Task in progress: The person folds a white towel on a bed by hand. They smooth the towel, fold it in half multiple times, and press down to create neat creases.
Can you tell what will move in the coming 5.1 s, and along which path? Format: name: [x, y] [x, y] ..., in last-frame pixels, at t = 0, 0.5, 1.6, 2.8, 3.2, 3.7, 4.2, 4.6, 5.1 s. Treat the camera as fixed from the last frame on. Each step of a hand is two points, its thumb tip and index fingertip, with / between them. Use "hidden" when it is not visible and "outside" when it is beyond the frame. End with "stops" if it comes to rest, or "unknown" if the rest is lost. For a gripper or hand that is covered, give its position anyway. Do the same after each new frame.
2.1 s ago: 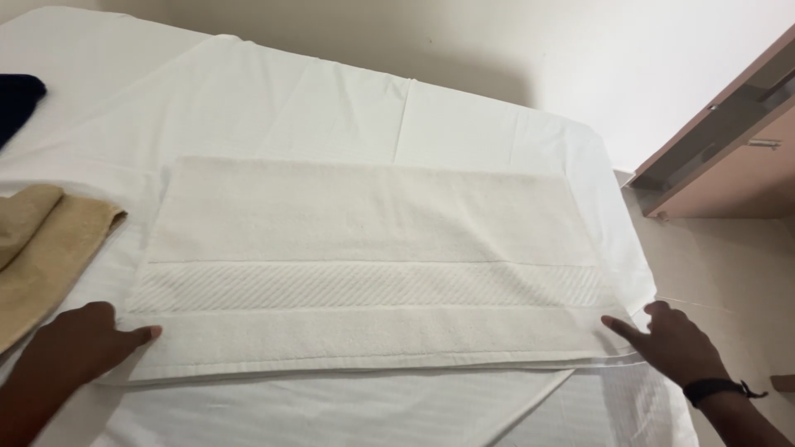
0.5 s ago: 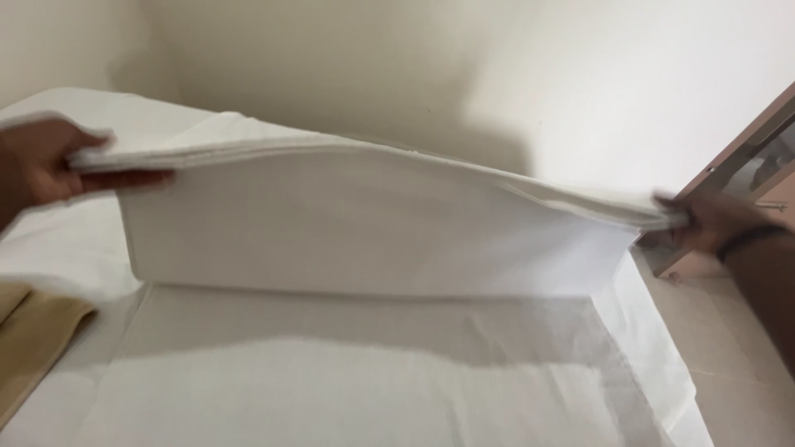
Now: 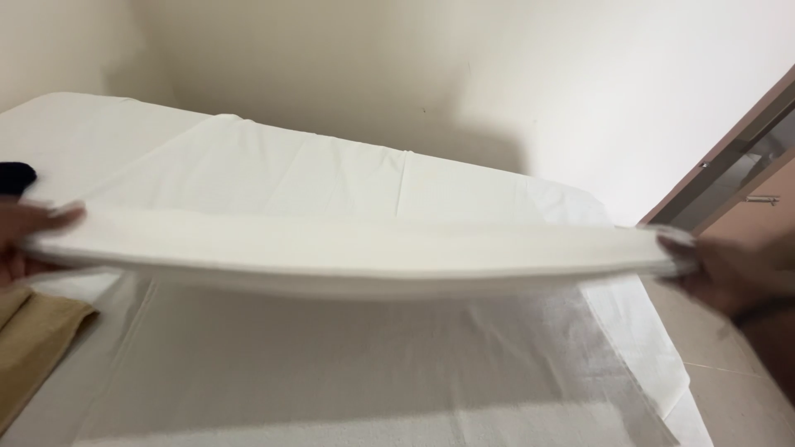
white towel: [366, 248] [369, 331] [382, 330] [382, 330] [387, 327] [380, 334] [383, 336] [382, 336] [370, 339]
right hand: [666, 232]/[655, 242] [637, 369]/[648, 374] [654, 391]/[654, 394] [648, 390]/[649, 398] [644, 394]/[647, 400] [674, 391]/[674, 393] [663, 411]/[670, 413] [655, 418]/[671, 408] [667, 394]/[673, 399]

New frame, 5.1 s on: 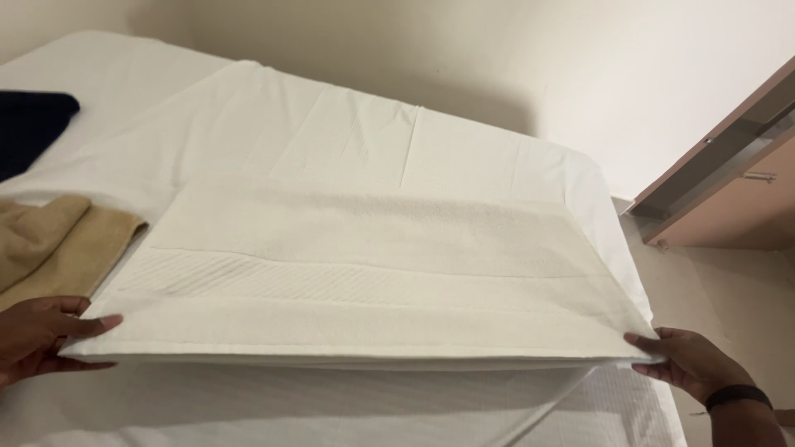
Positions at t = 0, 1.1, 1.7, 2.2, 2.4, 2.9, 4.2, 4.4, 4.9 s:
left hand: [105, 310]/[79, 304] [264, 258]/[222, 226] [326, 214]/[297, 184] [275, 207]/[239, 178] [275, 209]/[241, 181] [275, 211]/[242, 182] [222, 204]/[189, 179] stops
right hand: [634, 337]/[639, 344] [484, 290]/[526, 263] [398, 299]/[419, 260] [268, 252]/[294, 220] [324, 221]/[356, 194] [499, 227]/[524, 207] [457, 231]/[489, 205] [300, 261]/[325, 213] [451, 219]/[474, 195]

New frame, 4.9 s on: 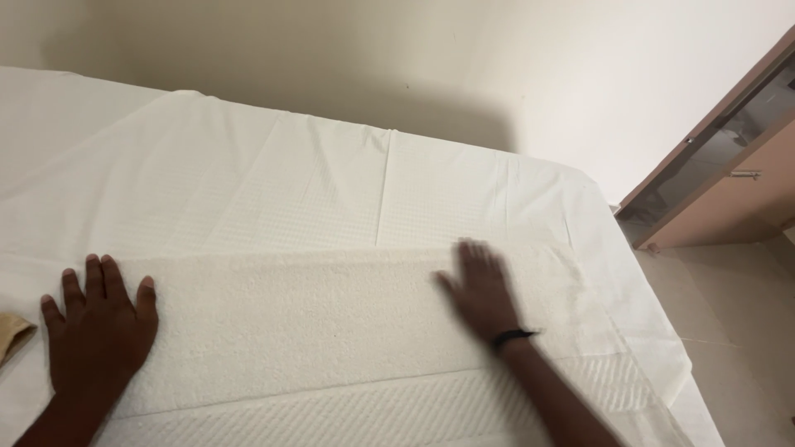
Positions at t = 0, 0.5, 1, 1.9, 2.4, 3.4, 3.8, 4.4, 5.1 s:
left hand: [146, 292]/[98, 272] [327, 324]/[312, 280] [115, 421]/[53, 394] outside/[73, 443] outside/[325, 443] outside outside/[116, 440] [509, 428]/[472, 365] [148, 398]/[79, 371]
right hand: [437, 277]/[462, 243] [339, 342]/[363, 283] [559, 369]/[600, 335] [525, 393]/[586, 364] outside/[387, 423] [474, 433]/[522, 379] [473, 419]/[528, 379] [478, 425]/[519, 377] [517, 360]/[574, 332]

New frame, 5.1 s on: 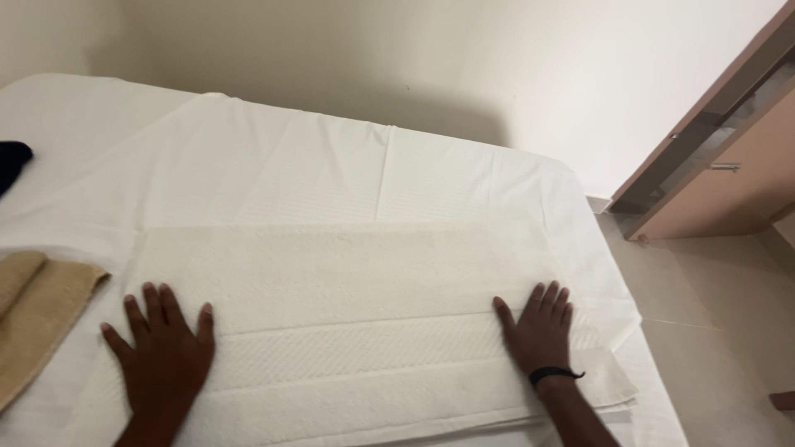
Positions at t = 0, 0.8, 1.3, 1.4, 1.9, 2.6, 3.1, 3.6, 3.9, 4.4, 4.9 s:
left hand: [205, 316]/[158, 291] [207, 315]/[161, 291] [263, 291]/[216, 268] [352, 283]/[321, 247] [321, 251]/[289, 223] [229, 245]/[188, 224] [228, 251]/[188, 233] [224, 249]/[183, 232] [222, 253]/[183, 236] [222, 251]/[180, 232] [492, 303]/[470, 262]
right hand: [495, 305]/[543, 283] [349, 292]/[386, 253] [479, 278]/[514, 252] [481, 279]/[515, 252] [481, 281]/[513, 253] [255, 290]/[294, 240] [456, 242]/[487, 219] [453, 240]/[487, 207] [267, 327]/[284, 263] [509, 278]/[522, 246] [509, 279]/[522, 248]

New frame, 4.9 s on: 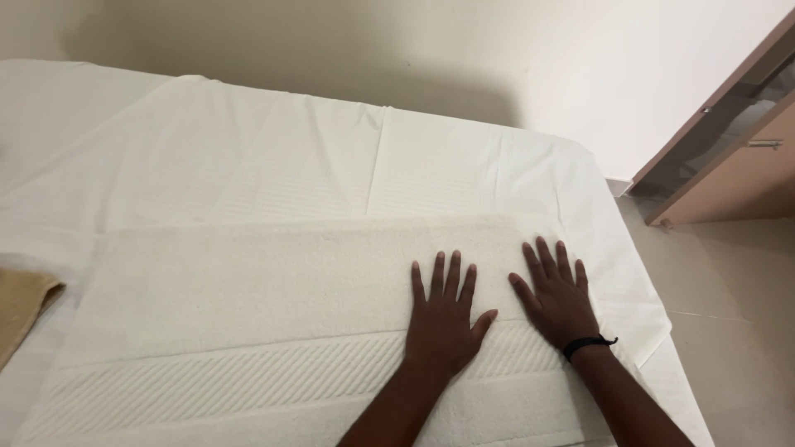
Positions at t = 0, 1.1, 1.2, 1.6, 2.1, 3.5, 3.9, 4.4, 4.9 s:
white towel: [333, 333] [333, 333] [333, 333] [333, 333] [327, 340] [316, 346] [320, 361] [320, 361] [324, 342]
left hand: [491, 310]/[467, 262] [326, 384]/[313, 331] [266, 368]/[239, 323] [123, 374]/[68, 351] outside outside [322, 425]/[314, 358] [100, 339]/outside [87, 330]/[74, 333]
right hand: [512, 280]/[528, 244] [296, 404]/[331, 329] [390, 376]/[426, 317] [533, 342]/[588, 312] [590, 362]/[622, 376] [665, 173]/[653, 184] [358, 430]/[381, 361] [546, 313]/[601, 320] [572, 294]/[598, 314]

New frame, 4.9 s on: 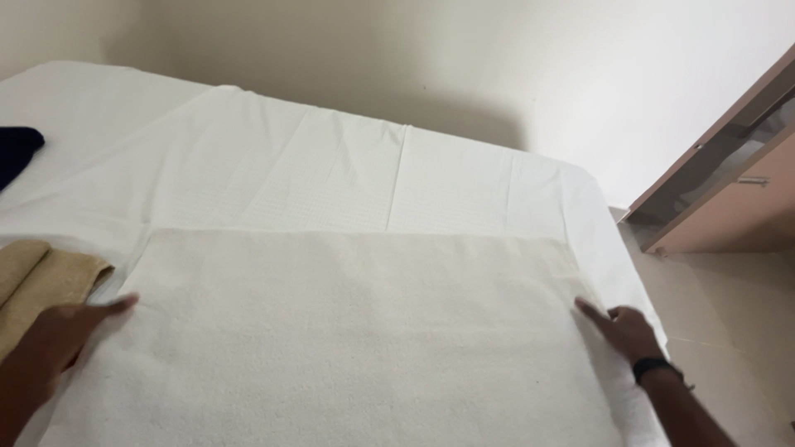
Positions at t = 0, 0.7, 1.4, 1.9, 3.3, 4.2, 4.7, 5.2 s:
left hand: [138, 319]/[123, 322] [172, 249]/[138, 256] [365, 277]/[349, 237] [245, 260]/[215, 230] [236, 383]/[185, 357] [287, 390]/[248, 351] [314, 388]/[266, 353] [510, 401]/[478, 344]
right hand: [580, 309]/[603, 330] [554, 259]/[573, 271] [372, 271]/[400, 236] [520, 273]/[563, 245] [545, 331]/[586, 308] [404, 414]/[436, 342] [593, 396]/[616, 348] [588, 388]/[611, 344]

